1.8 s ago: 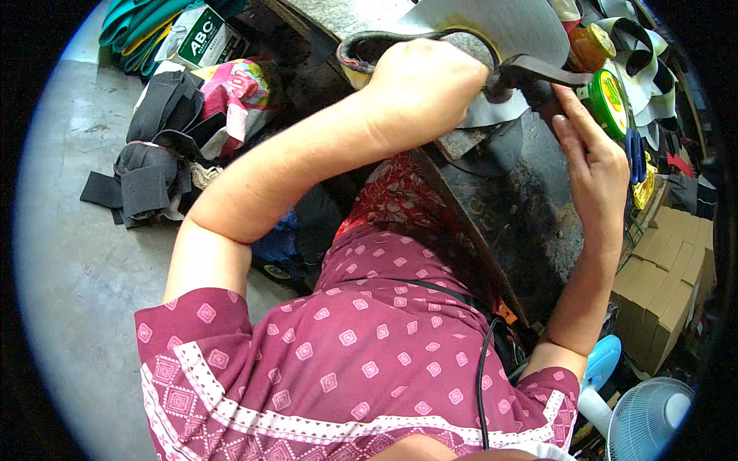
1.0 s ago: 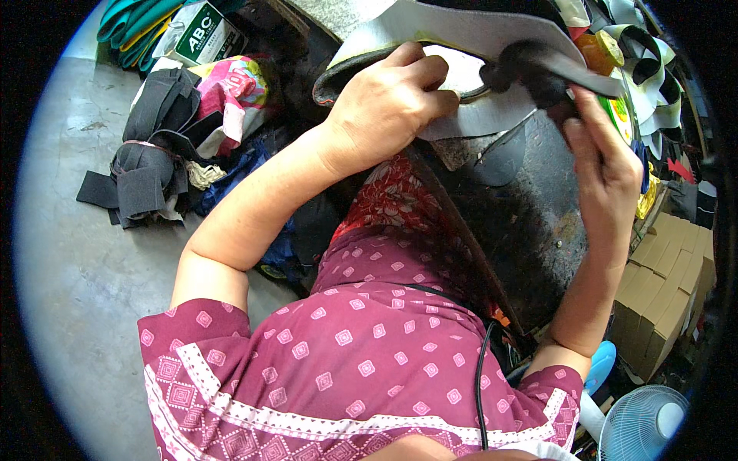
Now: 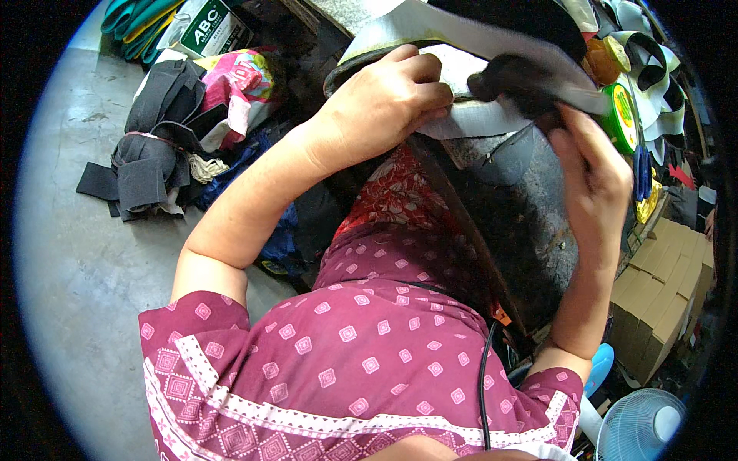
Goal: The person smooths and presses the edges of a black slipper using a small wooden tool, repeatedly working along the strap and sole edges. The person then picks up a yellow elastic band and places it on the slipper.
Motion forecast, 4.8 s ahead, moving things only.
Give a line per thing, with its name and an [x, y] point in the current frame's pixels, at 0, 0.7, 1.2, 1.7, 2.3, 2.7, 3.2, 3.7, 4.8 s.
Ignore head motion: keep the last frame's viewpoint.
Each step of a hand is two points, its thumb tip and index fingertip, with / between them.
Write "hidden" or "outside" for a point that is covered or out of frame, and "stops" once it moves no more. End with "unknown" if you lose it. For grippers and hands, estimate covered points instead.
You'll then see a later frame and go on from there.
dark metal cobbler's hammer: [542, 106] [590, 102] [500, 110] [642, 122] [613, 177] [566, 56] [562, 103] [596, 87] [545, 101]
black slipper upper with grey lining: [461, 48] [460, 55] [463, 51] [535, 98] [532, 224] [522, 122] [505, 131] [510, 125] [498, 135]
left hand: [436, 116]/[450, 99] [429, 114]/[437, 100] [433, 113]/[439, 92] [478, 163]/[482, 127] [508, 198]/[509, 173] [472, 90]/[495, 69] [484, 88]/[483, 72] [479, 95]/[483, 87] [467, 104]/[471, 98]
right hand: [554, 130]/[561, 95] [590, 120]/[603, 80] [519, 132]/[519, 100] [607, 132]/[611, 100] [581, 263]/[598, 182] [564, 78]/[580, 41] [564, 124]/[569, 87] [594, 102]/[605, 61] [547, 105]/[553, 67]

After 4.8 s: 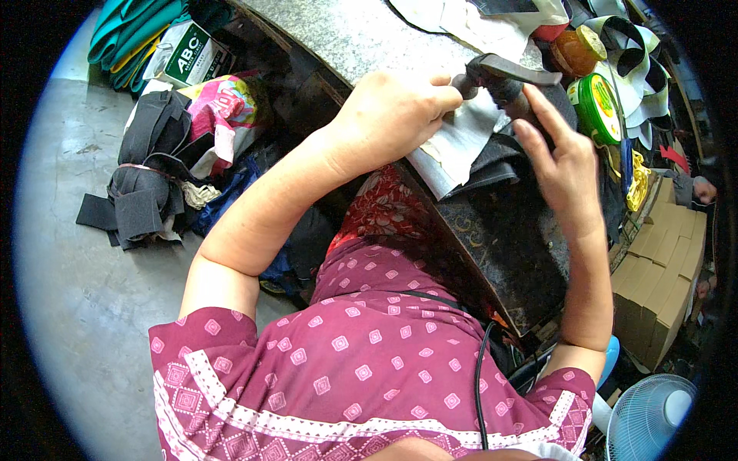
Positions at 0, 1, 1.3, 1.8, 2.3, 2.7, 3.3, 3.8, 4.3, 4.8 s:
dark metal cobbler's hammer: [517, 101] [504, 113] [548, 99] [527, 108] [564, 110] [511, 124] [554, 103] [606, 159] [585, 225] [603, 270]
black slipper upper with grey lining: [473, 141] [475, 141] [487, 135] [482, 145] [489, 139] [482, 151] [492, 140] [508, 123] [514, 119] [502, 85]
left hand: [439, 114]/[442, 107] [431, 122]/[432, 114] [450, 115]/[449, 106] [434, 128]/[443, 118] [436, 127]/[442, 117] [458, 189]/[446, 144] [455, 184]/[444, 144] [445, 115]/[423, 85] [492, 57]/[474, 39] [448, 68]/[472, 65]
right hand: [518, 105]/[523, 65] [510, 134]/[514, 96] [547, 124]/[560, 82] [533, 124]/[541, 82] [546, 138]/[559, 93] [514, 144]/[517, 102] [551, 123]/[558, 78] [593, 171]/[609, 143] [585, 241]/[583, 226] [564, 100]/[549, 98]

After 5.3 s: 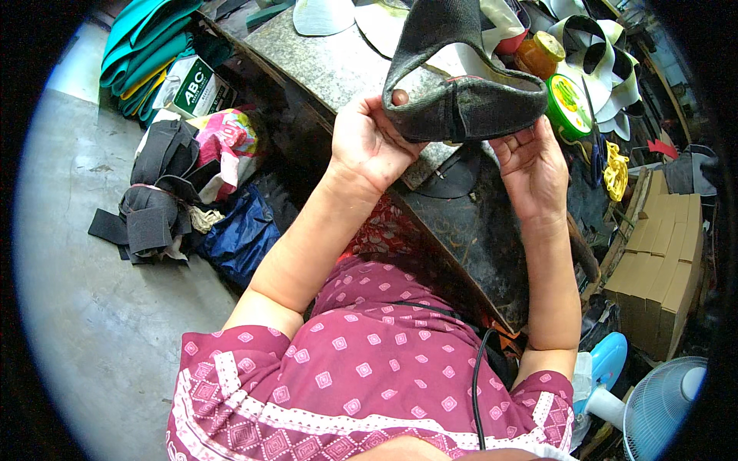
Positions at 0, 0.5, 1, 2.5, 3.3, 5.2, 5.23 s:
black slipper upper with grey lining: [459, 86] [474, 90] [479, 111] [483, 105] [496, 95] [478, 64] [463, 70]
left hand: [380, 88]/[406, 73] [379, 83]/[362, 60] [454, 109]/[438, 66] [441, 49]/[452, 55] [490, 28]/[494, 30] [423, 86]/[427, 83] [419, 104]/[423, 101]
right hand: [546, 116]/[524, 98] [517, 134]/[506, 114] [507, 144]/[497, 118] [537, 135]/[520, 93] [532, 141]/[511, 106] [519, 112]/[517, 101] [511, 122]/[503, 109]

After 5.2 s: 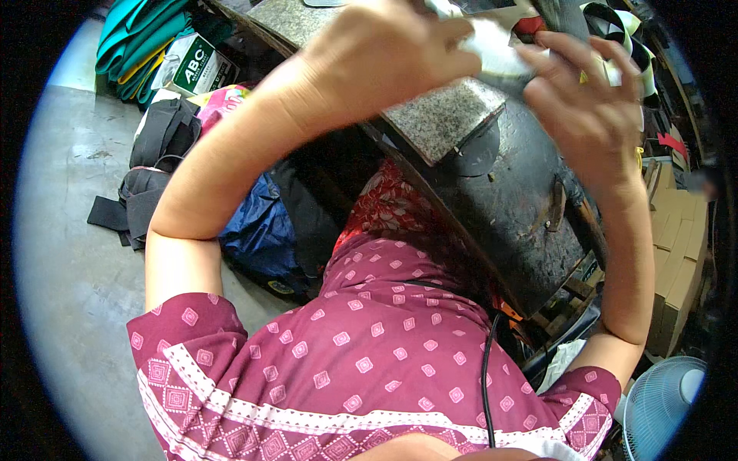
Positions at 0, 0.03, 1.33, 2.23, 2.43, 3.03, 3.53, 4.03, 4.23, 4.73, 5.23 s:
black slipper upper with grey lining: [502, 40] [484, 45] [486, 58] [467, 59] [471, 57] [463, 54] [462, 55] [460, 55] [452, 56] [459, 54] [446, 55]
left hand: [443, 58]/[447, 55] [437, 76]/[441, 73] [470, 64]/[443, 49] [432, 75]/[426, 61] [434, 77]/[429, 65] [418, 76]/[418, 55] [433, 80]/[429, 59] [430, 86]/[427, 59] [419, 76]/[419, 51] [417, 90]/[419, 66] [410, 81]/[413, 49]
right hand: [539, 92]/[540, 81] [530, 101]/[524, 88] [462, 113]/[456, 99] [504, 124]/[488, 102] [491, 136]/[473, 114] [504, 128]/[487, 110] [496, 129]/[479, 110] [496, 122]/[481, 102] [485, 125]/[468, 103] [468, 121]/[457, 102] [453, 131]/[435, 104]

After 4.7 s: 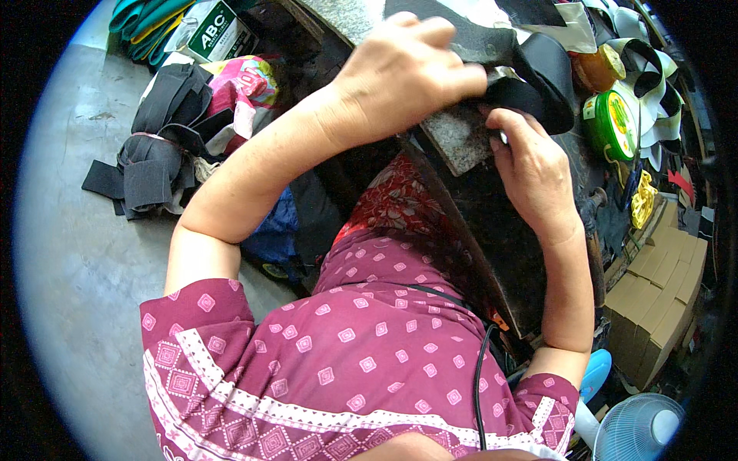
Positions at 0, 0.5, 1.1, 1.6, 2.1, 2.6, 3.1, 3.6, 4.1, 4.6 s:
black slipper upper with grey lining: [502, 69] [487, 66] [495, 70] [508, 101] [518, 147] [505, 149] [531, 126] [528, 122] [531, 162] [529, 124]
left hand: [451, 98]/[458, 74] [444, 86]/[453, 54] [463, 64]/[459, 45] outside/[481, 63] [474, 12]/[484, 99] [512, 93]/[511, 87] [499, 59]/[498, 51] [495, 55]/[487, 39] [512, 59]/[513, 40] [492, 37]/[490, 20]
right hand: [498, 139]/[491, 119] [480, 146]/[468, 116] [494, 131]/[500, 88] [514, 202]/[507, 165] [492, 267]/[484, 242] [505, 262]/[498, 237] [518, 254]/[524, 191] [516, 264]/[523, 180] [518, 105]/[558, 16] [557, 140]/[564, 121]

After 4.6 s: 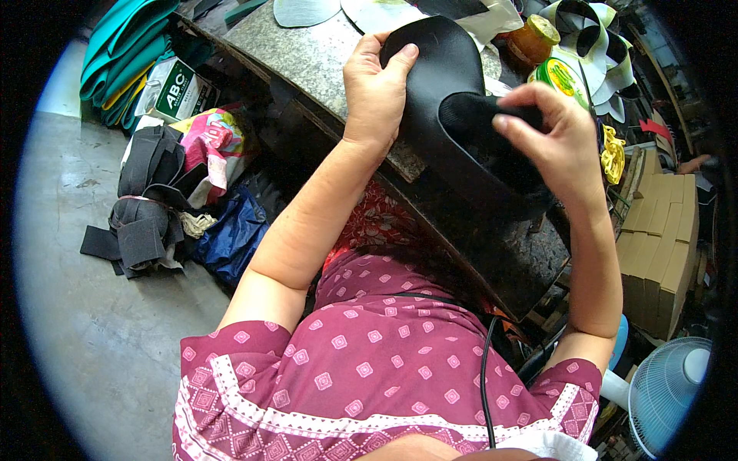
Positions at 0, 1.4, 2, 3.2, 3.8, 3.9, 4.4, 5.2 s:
black slipper upper with grey lining: [467, 115] [464, 79] [450, 80] [427, 103] [425, 91] [425, 91] [428, 80] [418, 80]
left hand: [416, 45]/[411, 29] [426, 60]/[442, 53] outside [354, 77]/[367, 72] [396, 110]/[406, 108] [414, 135]/[418, 127] [402, 130]/[408, 107] [446, 194]/[446, 131]
right hand: [498, 122]/[500, 102] [475, 142]/[480, 91] [478, 151]/[482, 136] [434, 207]/[457, 141] [464, 277]/[451, 238] [494, 216]/[492, 180] [509, 153]/[495, 123] [468, 139]/[462, 133]

